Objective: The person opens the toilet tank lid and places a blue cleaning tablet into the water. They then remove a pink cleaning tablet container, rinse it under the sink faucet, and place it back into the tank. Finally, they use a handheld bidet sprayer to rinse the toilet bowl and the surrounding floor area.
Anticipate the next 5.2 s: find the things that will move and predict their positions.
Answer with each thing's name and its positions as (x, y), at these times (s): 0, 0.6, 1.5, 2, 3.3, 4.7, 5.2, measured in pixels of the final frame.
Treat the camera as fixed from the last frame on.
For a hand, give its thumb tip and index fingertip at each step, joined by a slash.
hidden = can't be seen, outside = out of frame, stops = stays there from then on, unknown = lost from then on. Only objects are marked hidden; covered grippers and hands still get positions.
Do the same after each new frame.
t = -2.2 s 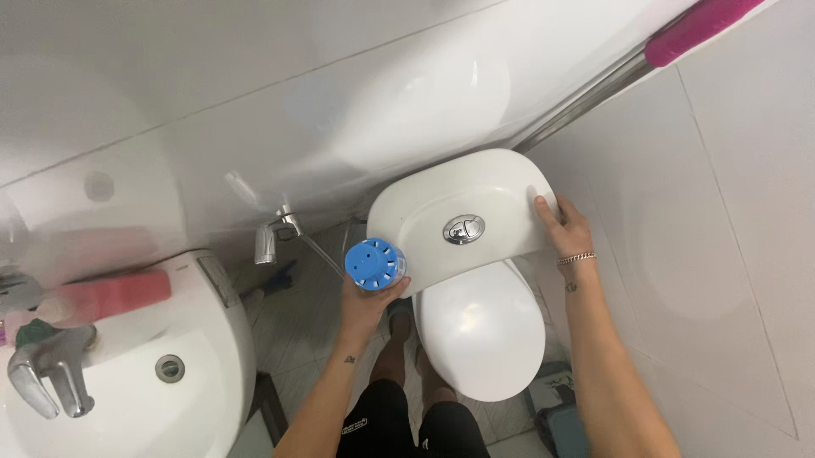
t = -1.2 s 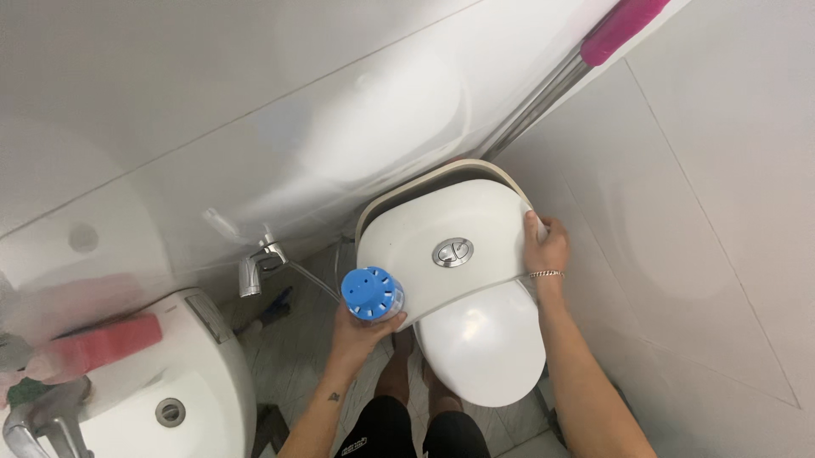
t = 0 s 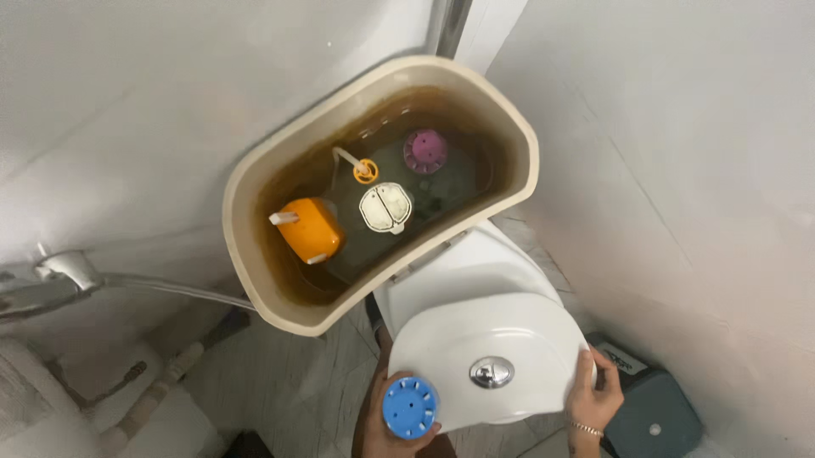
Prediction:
white toilet tank lid: (489, 361) (488, 344) stops
blue toilet cleaner container: (410, 406) (412, 374) (395, 360) (383, 389) (371, 429) stops
pink toilet cleaner container: (424, 151) (424, 151) (424, 151) (424, 151) (440, 142) (445, 116) (456, 111)
left hand: (438, 428)/(411, 382) (440, 393)/(413, 352) (426, 373)/(391, 341) (416, 409)/(377, 365) (387, 436)/(369, 391) stops
right hand: (588, 357)/(586, 358) (579, 347)/(582, 343) (577, 347)/(599, 341) (471, 187)/(471, 162) (467, 142)/(484, 148) (514, 122)/(490, 139) (523, 119)/(502, 137)

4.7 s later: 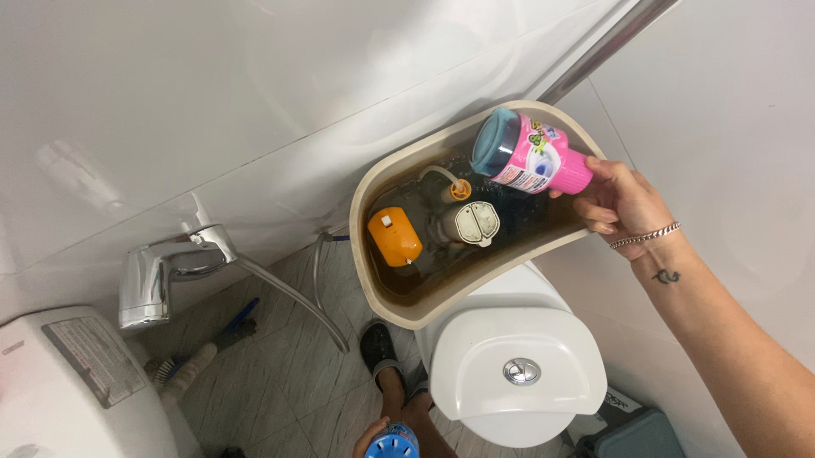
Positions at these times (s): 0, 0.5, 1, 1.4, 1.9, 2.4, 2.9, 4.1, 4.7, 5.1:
blue toilet cleaner container: (392, 445) (392, 444) (393, 442) (394, 443) (392, 443) (395, 441) (396, 441) (369, 410) (388, 415) (391, 420)
pink toilet cleaner container: (530, 154) (538, 151) (564, 137) (564, 133) (584, 121) (611, 116) (592, 112) (545, 163) (545, 178) (531, 167)
left hand: (415, 455)/(387, 407) (414, 452)/(387, 405) (414, 449)/(387, 403) (418, 455)/(392, 402) (415, 443)/(390, 402) (417, 453)/(390, 403) (417, 442)/(393, 401) (384, 428)/(351, 382) (405, 433)/(377, 379) (397, 441)/(376, 394)
right hand: (591, 166)/(562, 178) (597, 165)/(571, 177) (613, 161)/(574, 180) (607, 165)/(564, 169) (608, 169)/(559, 169) (604, 152)/(558, 162) (600, 159)/(555, 164) (605, 163)/(601, 156) (562, 204)/(573, 159) (596, 161)/(587, 159)

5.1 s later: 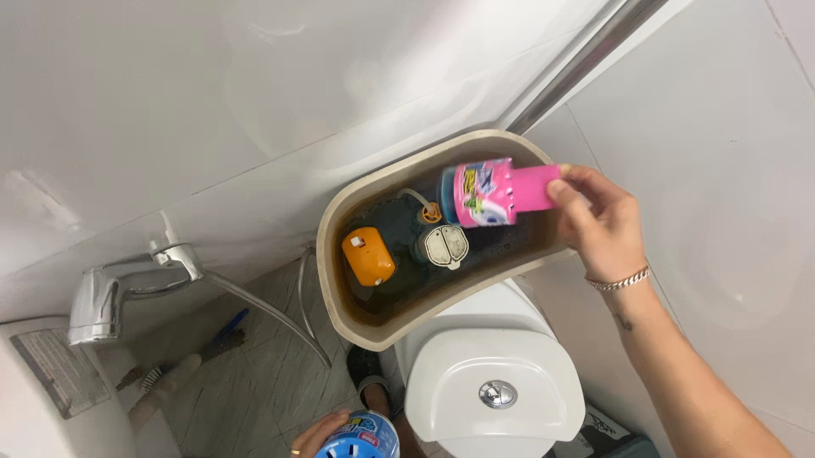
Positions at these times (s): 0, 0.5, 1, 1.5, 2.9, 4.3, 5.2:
blue toilet cleaner container: (360, 439) (357, 444) (358, 443) (357, 446) (357, 446) (360, 447) (358, 456)
pink toilet cleaner container: (495, 192) (509, 145) (538, 145) (560, 143) (544, 196) (499, 179) (398, 257)
right hand: (556, 188)/(549, 186) (557, 195)/(512, 190) (571, 203)/(519, 191) (529, 213)/(527, 207) (509, 237)/(545, 193) (533, 232)/(545, 206) (418, 284)/(406, 236)

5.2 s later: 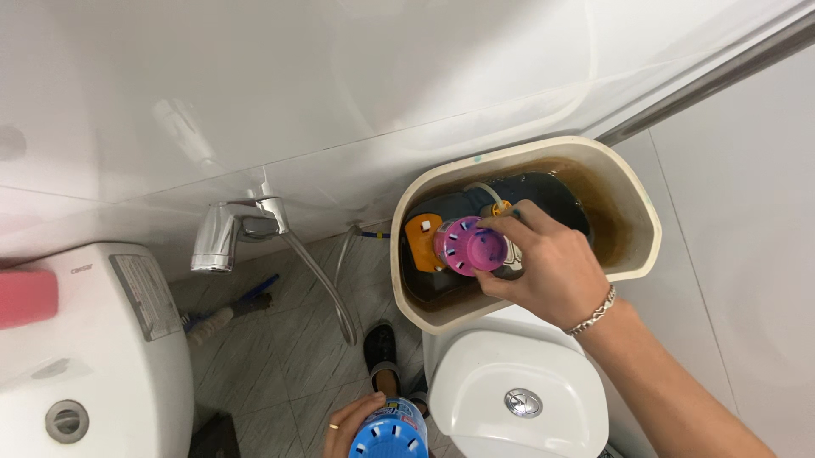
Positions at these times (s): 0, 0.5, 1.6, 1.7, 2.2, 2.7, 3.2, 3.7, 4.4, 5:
blue toilet cleaner container: (390, 433) (396, 432) (403, 426) (417, 426) (568, 388) (636, 407) (796, 250) (583, 210) (559, 214) (614, 213)
pink toilet cleaner container: (469, 247) (466, 250) (534, 252) stops
left hand: (389, 446)/(382, 403) (403, 449)/(386, 401) (426, 441)/(391, 380) (419, 419)/(403, 366) (560, 409)/(524, 322) (581, 412)/(561, 326) (476, 407)/(459, 337) outside/(384, 412) (388, 452)/(380, 413) (548, 303)/(546, 247)
right hand: (484, 277)/(482, 227) (478, 280)/(486, 236) (544, 291)/(557, 236) (548, 288)/(560, 232) outside/(626, 363) (615, 448)/(654, 390) (728, 295)/(787, 253) (574, 240)/(590, 202) (549, 240)/(571, 203) (623, 302)/(636, 290)

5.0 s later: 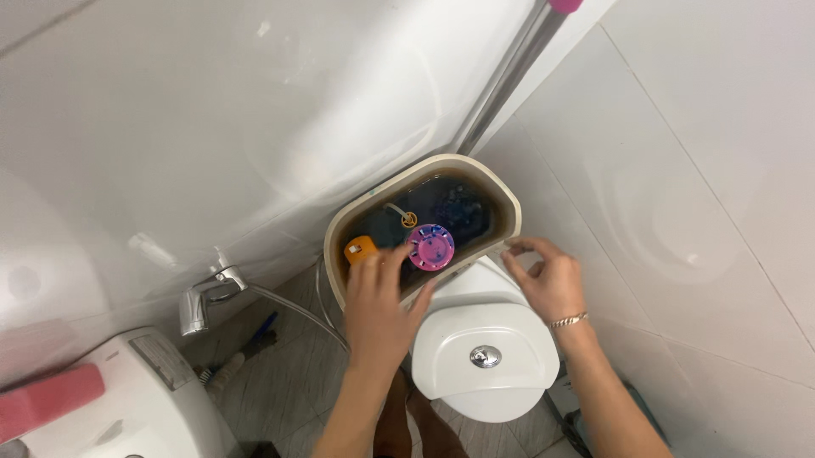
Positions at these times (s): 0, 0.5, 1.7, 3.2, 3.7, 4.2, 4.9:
pink toilet cleaner container: (429, 247) (429, 243) (478, 210) (493, 191) (452, 220) (160, 457) outside
left hand: (427, 287)/(409, 253) (443, 267)/(427, 230) (449, 233)/(412, 181) (336, 384)/(348, 368) outside outside outside
right hand: (505, 264)/(514, 251) (487, 263)/(488, 259) (527, 191)/(507, 224) (524, 174)/(527, 185) (485, 222)/(447, 241) (140, 447)/(185, 420) outside/(163, 432)

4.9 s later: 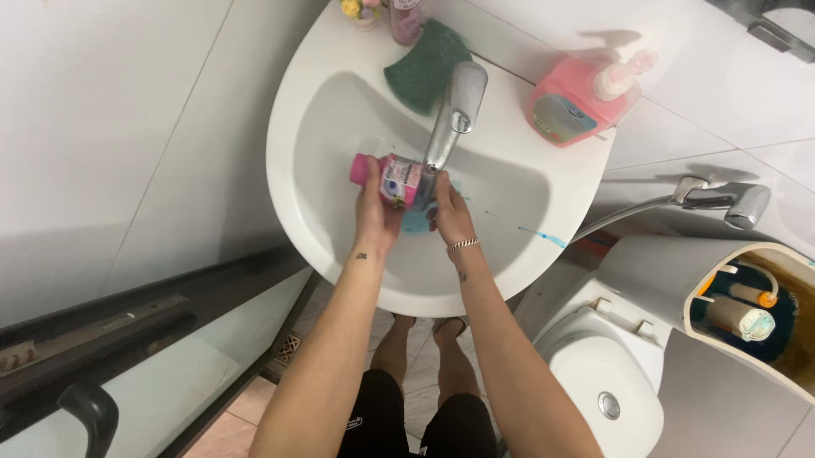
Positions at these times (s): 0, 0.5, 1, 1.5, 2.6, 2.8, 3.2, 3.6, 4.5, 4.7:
pink toilet cleaner container: (392, 179) (393, 185) (438, 199) (419, 184) (441, 187) (437, 177) (439, 173) (440, 182) (751, 330) outside
left hand: (376, 155)/(392, 157) (363, 163)/(389, 165) (456, 184)/(443, 173) (443, 204)/(420, 163) (409, 189)/(405, 161) (391, 164)/(400, 152) (390, 165)/(401, 154) (393, 162)/(405, 152) (502, 196)/(490, 189) (570, 251)/(516, 203)
right hand: (443, 173)/(442, 189) (436, 181)/(431, 182) (419, 239)/(450, 196) (404, 216)/(432, 162) (412, 217)/(447, 166) (398, 199)/(442, 159) (397, 196)/(445, 156) (405, 204)/(447, 166) (684, 355)/(766, 299) outside

